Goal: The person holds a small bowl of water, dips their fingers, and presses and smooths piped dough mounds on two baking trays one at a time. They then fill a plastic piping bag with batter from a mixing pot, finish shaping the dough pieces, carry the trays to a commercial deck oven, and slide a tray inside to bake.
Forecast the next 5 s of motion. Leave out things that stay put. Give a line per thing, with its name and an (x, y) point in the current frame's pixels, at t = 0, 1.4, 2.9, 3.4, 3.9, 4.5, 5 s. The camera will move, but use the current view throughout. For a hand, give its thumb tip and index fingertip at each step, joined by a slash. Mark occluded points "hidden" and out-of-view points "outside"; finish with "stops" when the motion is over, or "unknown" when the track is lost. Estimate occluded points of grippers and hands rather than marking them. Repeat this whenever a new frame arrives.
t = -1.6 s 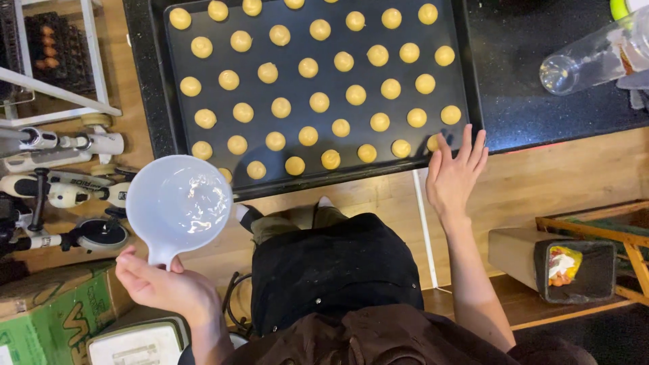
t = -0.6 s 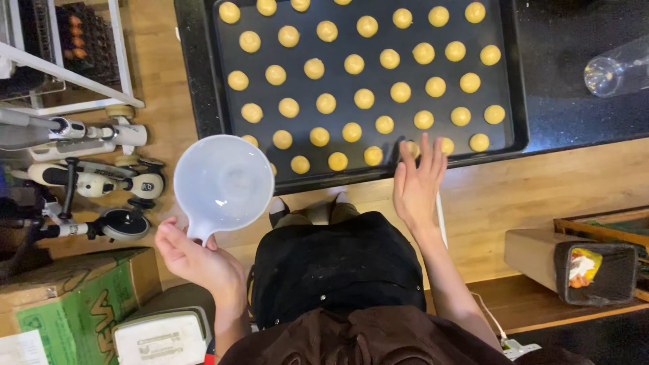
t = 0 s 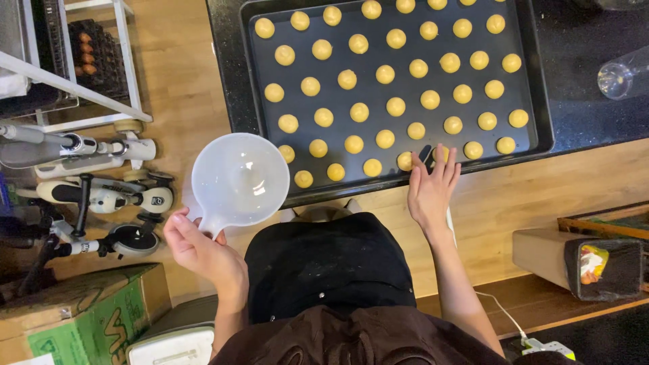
translucent white measuring cup: (239, 181) (188, 189) (214, 175) (456, 126) (610, 50) (607, 42) (607, 42)
left hand: (176, 218)/(188, 212) (123, 212)/(139, 207) (147, 196)/(160, 192) (376, 125)/(390, 125) (570, 83)/(563, 80) (609, 68)/(594, 59) outside
right hand: (416, 170)/(414, 154) (368, 181)/(375, 163) (298, 190)/(308, 163) (568, 143)/(541, 126) outside outside outside

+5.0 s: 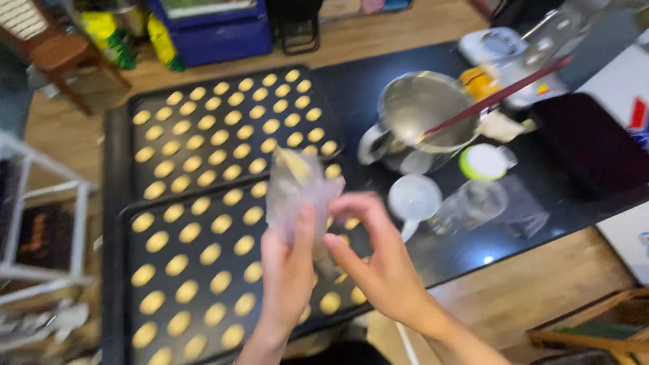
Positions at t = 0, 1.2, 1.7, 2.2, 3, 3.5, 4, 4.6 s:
clear plastic piping bag: (300, 195) (128, 266) (75, 312) (114, 350) (308, 330) outside outside (637, 238)
small metal piping nozzle: hidden outside outside outside outside outside (453, 173) hidden
left hand: (320, 213)/(326, 183) (134, 139)/(120, 154) (135, 145)/(125, 164) (126, 226)/(128, 217) (239, 315)/(243, 314) outside (449, 180)/(449, 158) (405, 125)/(404, 116)
right hand: (328, 241)/(333, 207) outside (30, 285)/(57, 342) (150, 296)/(157, 297) (323, 358)/(307, 359) outside (568, 332)/(548, 311) (583, 231)/(585, 220)

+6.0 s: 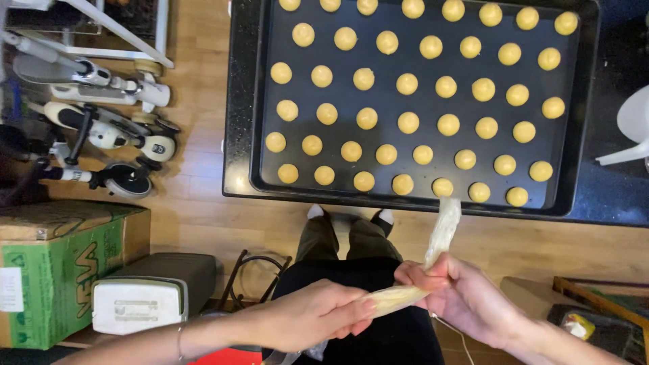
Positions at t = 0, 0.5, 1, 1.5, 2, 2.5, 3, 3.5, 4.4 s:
clear plastic piping bag: (393, 298) (409, 286) (462, 268) (464, 244) (452, 241) (449, 232) (439, 192) (448, 191) (456, 197)
left hand: (373, 304)/(352, 332) (368, 312)/(352, 314) (443, 231)/(439, 215) (451, 197)/(450, 182) (443, 191)/(445, 181) (439, 184)/(446, 181) (441, 183)/(448, 177) (435, 173)/(451, 175) (430, 178)/(440, 177)
right hand: (433, 266)/(440, 287) (457, 243)/(473, 262) (467, 208)/(463, 224) (449, 202)/(437, 203) (438, 197)/(429, 201) (440, 191)/(433, 189) (444, 190)/(445, 190) (446, 188)/(448, 186) (448, 190)/(452, 187)

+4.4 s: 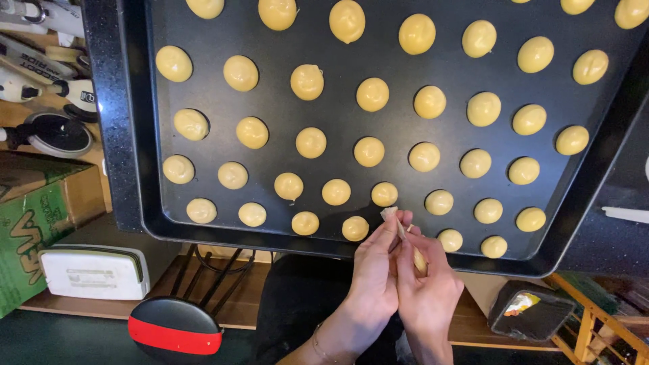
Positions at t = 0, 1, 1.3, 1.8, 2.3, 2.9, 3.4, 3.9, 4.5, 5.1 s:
clear plastic piping bag: (414, 251) (415, 258) (416, 259) (416, 264) (422, 256) (399, 239) (398, 239) (395, 237) (436, 241) outside
left hand: (388, 217)/(402, 214) (387, 213)/(400, 213) (385, 212)/(399, 209) (387, 213)/(400, 213) (414, 229)/(430, 217) (394, 250)/(396, 237) (394, 242)/(395, 230) (394, 241)/(395, 228) (420, 310)/(426, 295) outside
right hand: (405, 245)/(412, 238) (405, 251)/(411, 243) (405, 250)/(412, 242) (404, 256)/(411, 252) (416, 251)/(425, 244) (393, 241)/(409, 223) (391, 218)/(397, 214) (390, 208)/(399, 204) (458, 260)/(464, 237) outside

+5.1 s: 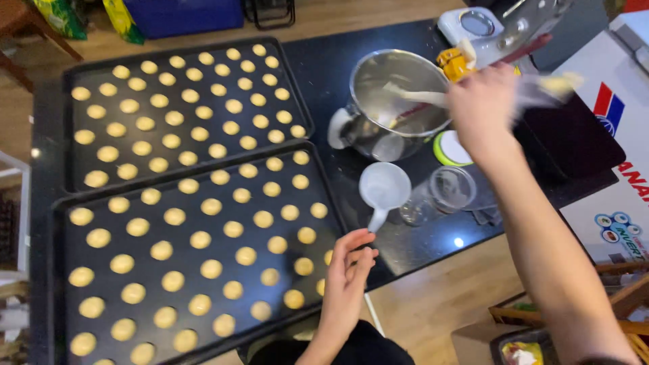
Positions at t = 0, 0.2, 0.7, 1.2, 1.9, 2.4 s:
clear plastic piping bag: (487, 94) (416, 104) (414, 122) hidden hidden hidden
left hand: (368, 255)/(366, 235) (368, 257)/(365, 253) (300, 322)/(304, 309) outside outside outside
right hand: (458, 96)/(461, 93) (412, 119)/(421, 109) (364, 202)/(383, 202) (259, 333)/(232, 307) (247, 318)/(225, 291) (244, 326)/(226, 301)

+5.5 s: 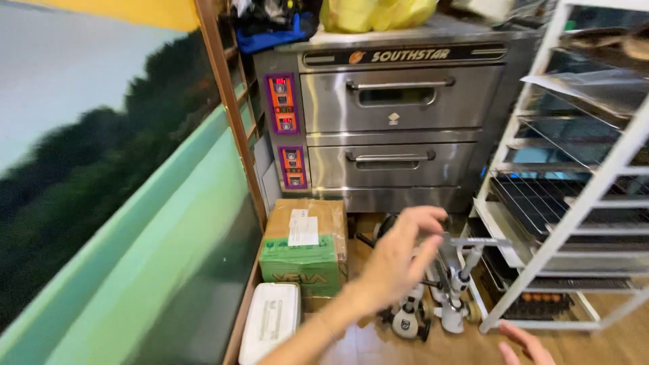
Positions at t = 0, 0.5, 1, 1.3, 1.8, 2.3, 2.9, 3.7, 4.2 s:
steel oven door with bar handle: (399, 99) (399, 99) (399, 99) (399, 99) (399, 99) (399, 99) (392, 107) (391, 136) (417, 134)
left hand: (433, 241)/(431, 235) (307, 102)/(304, 105) (281, 92)/(272, 91) (282, 89)/(274, 88) (281, 90)/(273, 90) (281, 87)/(270, 87) (401, 103)/(388, 94) (390, 166)/(381, 165) unknown
right hand: (502, 333)/(506, 311) (430, 153)/(432, 142) (387, 85)/(391, 79) (390, 91)/(395, 84) (387, 90)/(392, 83) (386, 88)/(390, 79) (412, 86)/(419, 77) (438, 142)/(438, 138) (548, 169)/(583, 150)

